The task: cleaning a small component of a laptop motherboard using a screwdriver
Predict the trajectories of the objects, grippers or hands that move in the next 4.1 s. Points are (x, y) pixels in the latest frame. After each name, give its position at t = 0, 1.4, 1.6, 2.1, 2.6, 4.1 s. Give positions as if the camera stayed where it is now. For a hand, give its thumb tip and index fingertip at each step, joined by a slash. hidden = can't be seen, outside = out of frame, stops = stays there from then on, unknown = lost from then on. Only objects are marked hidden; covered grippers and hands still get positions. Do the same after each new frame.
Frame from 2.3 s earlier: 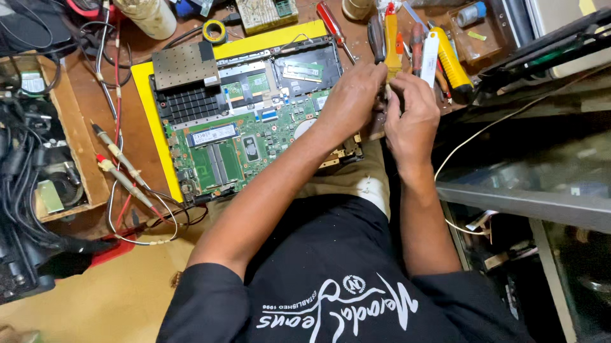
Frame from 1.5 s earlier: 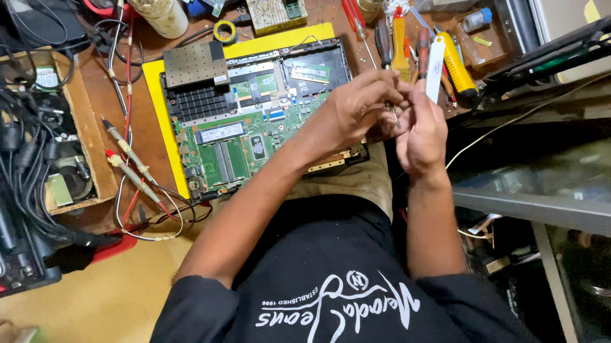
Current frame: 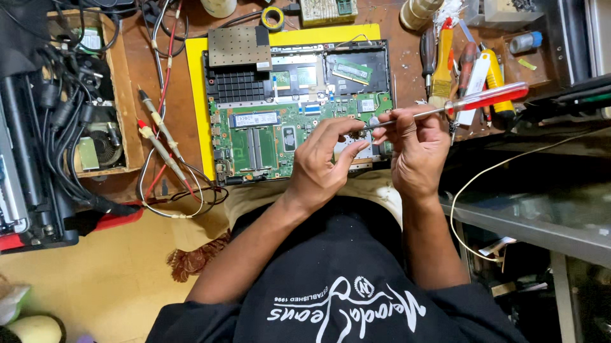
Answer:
red-handled screwdriver: (447, 109) (475, 139) (473, 142) (460, 150) (456, 147) (506, 145)
small metal component with clustered screws: (360, 131) (391, 131) (394, 131) (390, 134) hidden (404, 137)
left hand: (364, 141)/(362, 122) (374, 130)/(385, 119) (385, 134)/(391, 124) (367, 135)/(385, 136) (365, 136)/(382, 137) (375, 132)/(384, 127)
right hand: (406, 113)/(396, 115) (429, 127)/(422, 129) (425, 126)/(419, 130) (414, 132)/(413, 135) (409, 133)/(407, 138) (466, 133)/(459, 135)

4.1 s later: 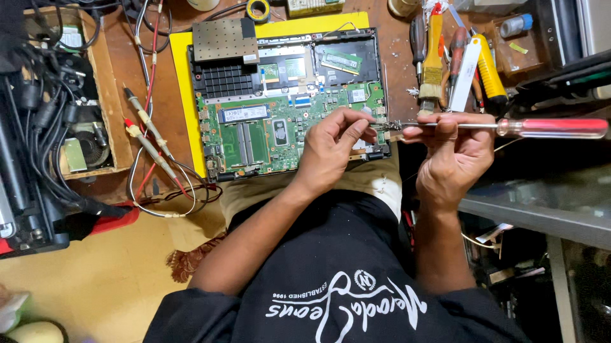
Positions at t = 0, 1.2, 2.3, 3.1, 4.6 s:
red-handled screwdriver: (493, 127) (445, 133) (432, 141) (425, 137) (424, 132)
small metal component with clustered screws: (393, 125) (387, 140) hidden hidden hidden
left hand: (364, 121)/(373, 116) (382, 139)/(395, 128) (393, 152)/(418, 151) (415, 153)/(428, 126) (392, 148)/(409, 151)
right hand: (455, 118)/(449, 121) (396, 137)/(417, 143) (439, 153)/(446, 108) (435, 139)/(464, 119) (430, 148)/(442, 98)

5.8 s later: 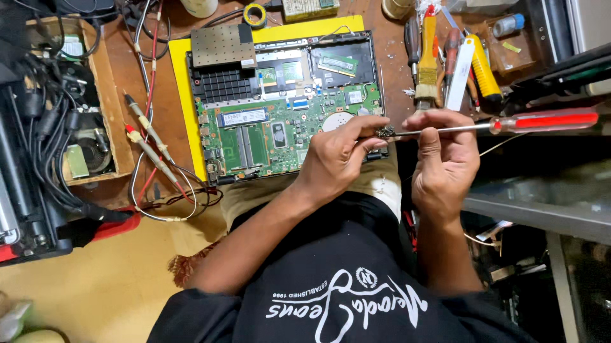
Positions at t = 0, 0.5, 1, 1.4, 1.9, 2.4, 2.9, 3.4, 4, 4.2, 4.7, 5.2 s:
red-handled screwdriver: (487, 126) (470, 119) (467, 120) (470, 124) (481, 135) (487, 150) (490, 158) (478, 130) (450, 129) (440, 134) (440, 130) (435, 130)
small metal component with clustered screws: (385, 132) (387, 128) (387, 128) (387, 128) (397, 130) (395, 123) (396, 124) (401, 133) (394, 138) (392, 136) hidden hidden
left hand: (382, 139)/(390, 118) (375, 133)/(376, 120) (378, 136)/(375, 122) (387, 137)/(382, 119) (387, 126)/(389, 124) (370, 109)/(372, 111) (365, 112)/(372, 113) (352, 113)/(345, 90) (382, 133)/(396, 116) (395, 144)/(410, 124) (377, 155)/(414, 143) (394, 146)/(425, 137)
right hand: (433, 127)/(435, 114) (434, 122)/(431, 117) (432, 122)/(429, 118) (429, 123)/(428, 120) (426, 125)/(426, 125) (438, 131)/(445, 134) (440, 135)/(447, 140) (422, 124)/(429, 133) (404, 135)/(409, 135) (406, 139)/(419, 142) (445, 140)/(469, 85) (443, 135)/(464, 78)

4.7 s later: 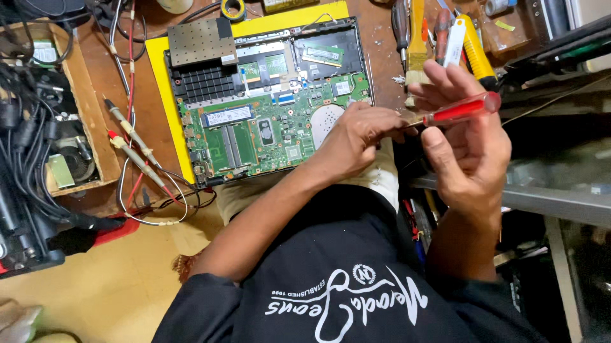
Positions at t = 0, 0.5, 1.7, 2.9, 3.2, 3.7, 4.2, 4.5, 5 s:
red-handled screwdriver: (428, 120) (422, 120) (418, 122) (485, 106) (465, 119) (460, 118) stops
left hand: (367, 148)/(403, 134) (384, 138)/(414, 127) (388, 134)/(411, 132) (372, 132)/(379, 121) (369, 128)/(363, 105) (366, 130)/(360, 115) stops
right hand: (431, 133)/(453, 72) (427, 128)/(447, 65) (421, 142)/(443, 83) (451, 112)/(462, 92) (419, 118)/(415, 117) (422, 117)/(416, 115) stops

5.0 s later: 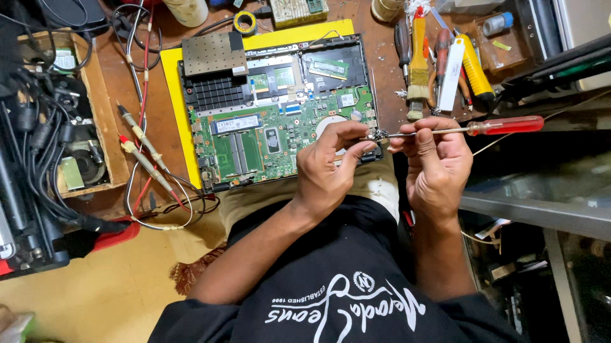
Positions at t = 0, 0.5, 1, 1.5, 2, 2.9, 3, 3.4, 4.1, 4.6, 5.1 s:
red-handled screwdriver: (459, 131) (461, 131) (465, 133) (469, 135) (472, 131) (471, 133) (471, 132) (474, 132) stops
small metal component with clustered screws: (378, 135) (379, 139) (379, 141) (381, 142) (384, 150) stops
left hand: (370, 141)/(365, 127) (370, 143)/(368, 129) (374, 146)/(371, 132) (374, 146)/(375, 135) (374, 152)/(382, 153) (368, 152)/(372, 151) (366, 150)/(370, 148) (372, 152)/(380, 145) (372, 156)/(376, 157) (373, 156)/(376, 151) (373, 149)/(373, 148)
right hand: (426, 129)/(422, 125) (427, 131)/(424, 127) (428, 133)/(426, 129) (428, 134)/(426, 130) (427, 136)/(424, 135) (426, 135)/(424, 136) stops

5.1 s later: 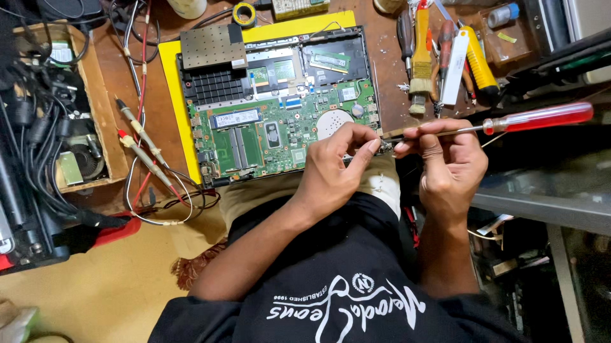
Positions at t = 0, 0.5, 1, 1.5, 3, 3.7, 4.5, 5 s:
red-handled screwdriver: (483, 128) (484, 130) (480, 137) (502, 141) (438, 104) (423, 94) (420, 93) (417, 95)
small metal component with clustered screws: (386, 146) (390, 147) (381, 148) (396, 138) (387, 118) hidden hidden hidden
left hand: (375, 143)/(376, 142) (379, 144)/(384, 141) (368, 141)/(372, 139) (359, 129)/(367, 131) (364, 119)/(372, 96) (365, 131)/(414, 105) (408, 111)/(412, 102) (414, 117)/(422, 101)
right hand: (428, 129)/(425, 133) (429, 132)/(427, 136) (421, 136)/(419, 142) (447, 131)/(445, 136) (400, 111)/(402, 110) (442, 87)/(466, 29) (404, 85)/(440, 86) (429, 89)/(429, 72)

